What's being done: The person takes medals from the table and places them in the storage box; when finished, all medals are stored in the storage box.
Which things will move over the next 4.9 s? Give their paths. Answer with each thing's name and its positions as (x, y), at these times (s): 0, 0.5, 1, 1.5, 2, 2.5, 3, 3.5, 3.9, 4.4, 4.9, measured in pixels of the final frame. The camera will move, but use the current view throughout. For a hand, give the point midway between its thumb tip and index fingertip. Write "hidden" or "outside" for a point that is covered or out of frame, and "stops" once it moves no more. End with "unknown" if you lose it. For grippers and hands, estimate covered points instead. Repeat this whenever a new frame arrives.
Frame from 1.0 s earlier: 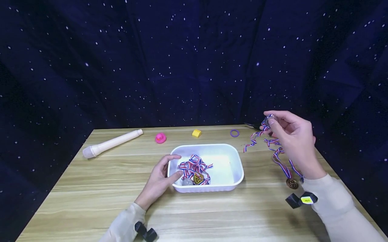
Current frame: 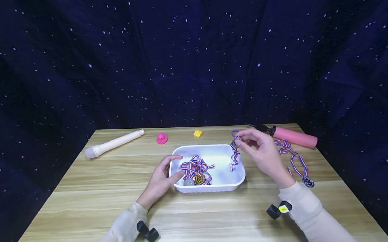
silver medal with striped ribbon: (236, 142) (230, 151) (226, 159) (224, 166) (227, 176) (217, 182) stops
right hand: (232, 139) (226, 147) (222, 154) (220, 163) (220, 171) (221, 163) (228, 147) (256, 135) (277, 142) (285, 162) (283, 173)

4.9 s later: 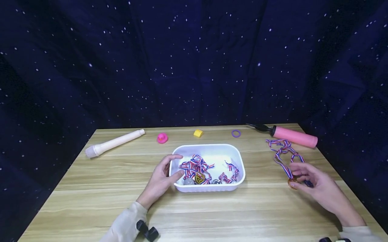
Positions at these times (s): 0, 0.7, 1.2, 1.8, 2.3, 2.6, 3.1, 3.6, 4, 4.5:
bronze medal with striped ribbon: (293, 184) (292, 184) (292, 185) (288, 188) (286, 190) (285, 187) (284, 179) (286, 163) (283, 141) (280, 115)
right hand: (283, 173) (282, 181) (281, 182) (277, 186) (275, 187) (275, 186) (276, 177) (280, 164) (277, 142) (275, 114)

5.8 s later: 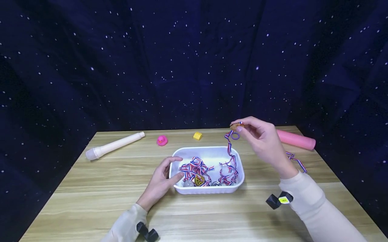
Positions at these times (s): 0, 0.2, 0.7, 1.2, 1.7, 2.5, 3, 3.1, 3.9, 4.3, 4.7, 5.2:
bronze medal with striped ribbon: (235, 126) (233, 134) (229, 151) (228, 160) (226, 168) (226, 181) stops
right hand: (230, 127) (228, 135) (225, 151) (224, 157) (221, 163) (223, 167) (225, 152) (226, 150) (267, 145) (288, 155) (299, 165) (298, 176)

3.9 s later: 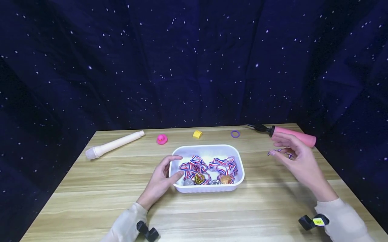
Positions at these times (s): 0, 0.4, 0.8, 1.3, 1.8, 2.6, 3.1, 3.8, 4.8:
silver medal with striped ribbon: (308, 181) (308, 181) (308, 181) (308, 182) (306, 182) (303, 180) (301, 176) (295, 165) (266, 125)
right hand: (267, 143) (288, 153) (299, 163) (299, 174) (295, 179) (293, 179) (293, 173) (287, 165) (261, 123)

